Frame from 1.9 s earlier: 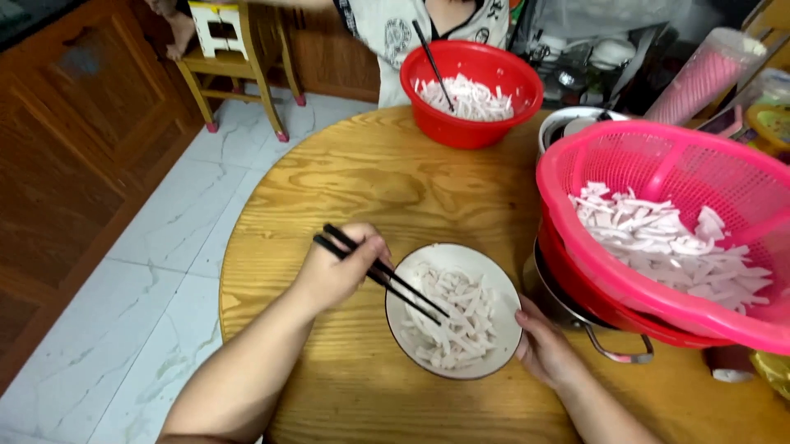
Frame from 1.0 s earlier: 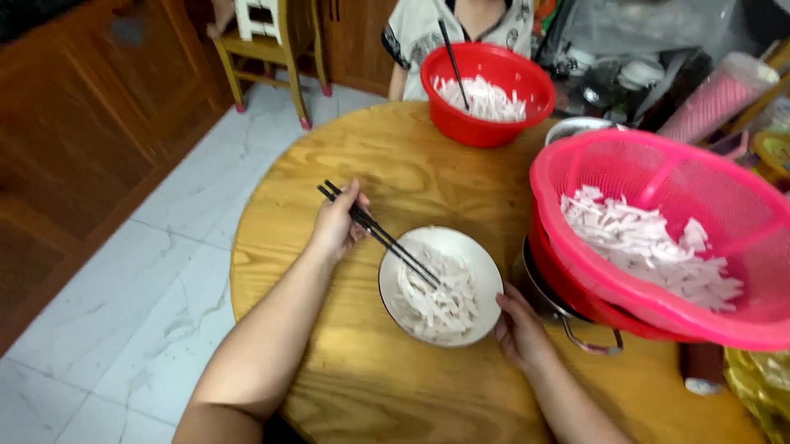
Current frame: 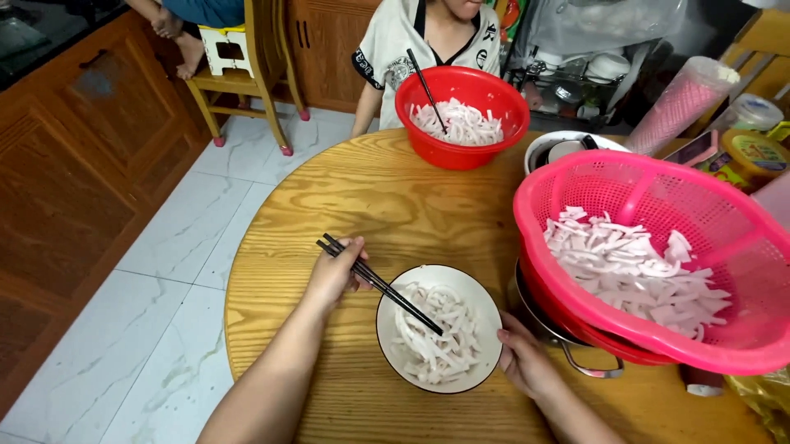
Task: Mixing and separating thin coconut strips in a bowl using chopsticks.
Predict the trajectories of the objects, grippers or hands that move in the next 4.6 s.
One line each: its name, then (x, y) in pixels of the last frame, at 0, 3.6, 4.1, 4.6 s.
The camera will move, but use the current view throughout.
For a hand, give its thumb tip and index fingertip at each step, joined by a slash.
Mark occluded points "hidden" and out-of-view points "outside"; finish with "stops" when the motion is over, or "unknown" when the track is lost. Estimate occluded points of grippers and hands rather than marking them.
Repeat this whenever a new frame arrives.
right hand: (497, 334)/(483, 309) outside unknown

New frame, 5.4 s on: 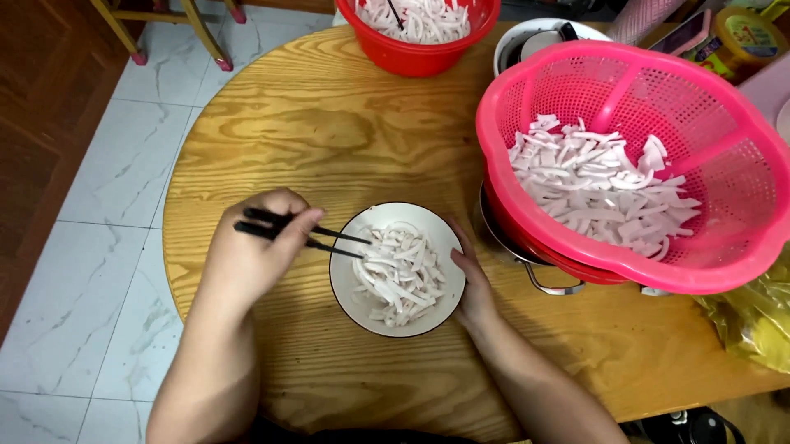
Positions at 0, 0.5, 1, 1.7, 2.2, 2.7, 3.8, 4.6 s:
pair of black chopsticks: (304, 234) (337, 227) (356, 287) (351, 245) (336, 257) (334, 251) (344, 264) (366, 290)
white bowl with dark rim: (397, 270) (405, 258) (411, 253) stops
small portion of white coconut strips: (399, 274) (408, 264) (413, 253) (412, 258) (411, 258) (409, 261) (414, 257) (414, 256)
left hand: (320, 212)/(311, 219) (351, 211)/(346, 227) (386, 294)/(371, 291) (369, 240)/(353, 247) (359, 249)/(343, 263) (355, 240)/(340, 249) (368, 250)/(357, 256) (392, 286)/(374, 301)
right hand: (453, 246)/(454, 216) (460, 250)/(465, 223) (466, 249)/(470, 219) stops

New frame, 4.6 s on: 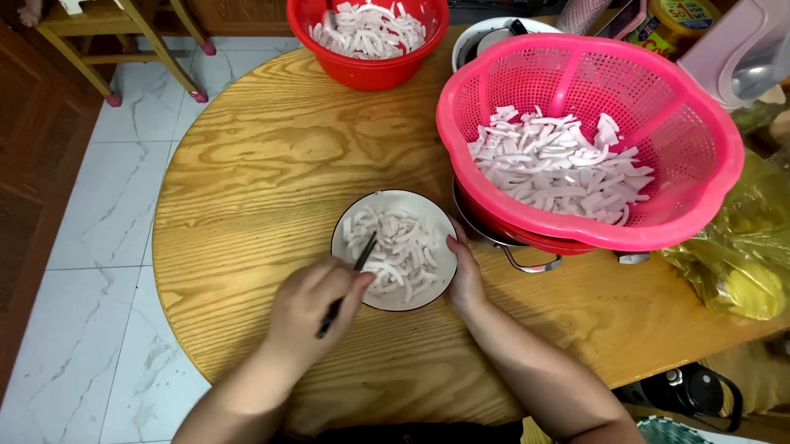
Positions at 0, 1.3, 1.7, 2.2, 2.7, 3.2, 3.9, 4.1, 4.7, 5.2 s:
pair of black chopsticks: (347, 285) (302, 223) (314, 225) (286, 231) (334, 234) (323, 239) (326, 249) (333, 257) (305, 227) (321, 257)
white bowl with dark rim: (395, 250) (395, 247) (396, 247) (393, 257) (388, 266) stops
small portion of white coconut strips: (394, 252) (395, 254) (396, 255) (390, 269) (392, 276) (394, 275) (391, 263) (389, 264) (391, 265) (391, 271)
left hand: (371, 279)/(356, 295) (302, 208)/(305, 217) (323, 210)/(320, 216) (279, 210)/(279, 219) (334, 210)/(340, 219) (308, 211)/(313, 222) (341, 235)/(337, 242) (350, 251)/(346, 253) (304, 203)/(314, 219) (321, 227)/(325, 245)
right hand: (449, 238)/(448, 214) (447, 230)/(443, 207) (447, 227)/(441, 205) (437, 224)/(430, 209) (426, 221)/(413, 222) (438, 229)/(427, 213) (437, 231)/(426, 216) (440, 228)/(429, 214) (447, 211)/(425, 209) (451, 213)/(427, 210)

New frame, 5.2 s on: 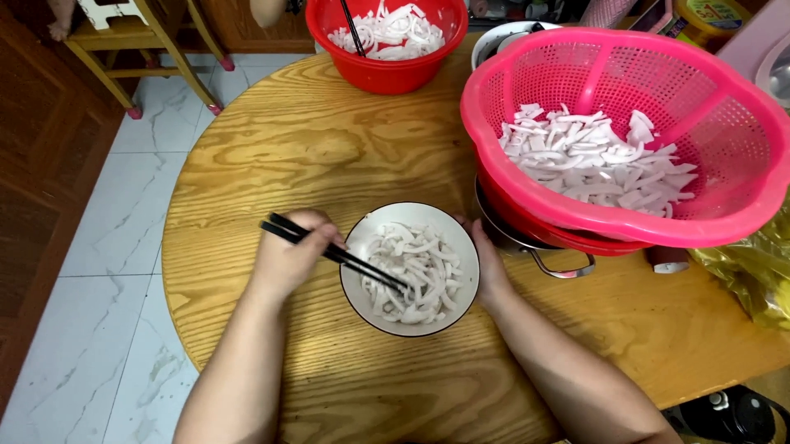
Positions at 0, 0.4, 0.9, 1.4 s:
pair of black chopsticks: (336, 254) (285, 252) (345, 230) (325, 246)
left hand: (337, 222)/(341, 242) (270, 227)/(293, 244) (342, 209)/(345, 222) (323, 217)/(327, 240)

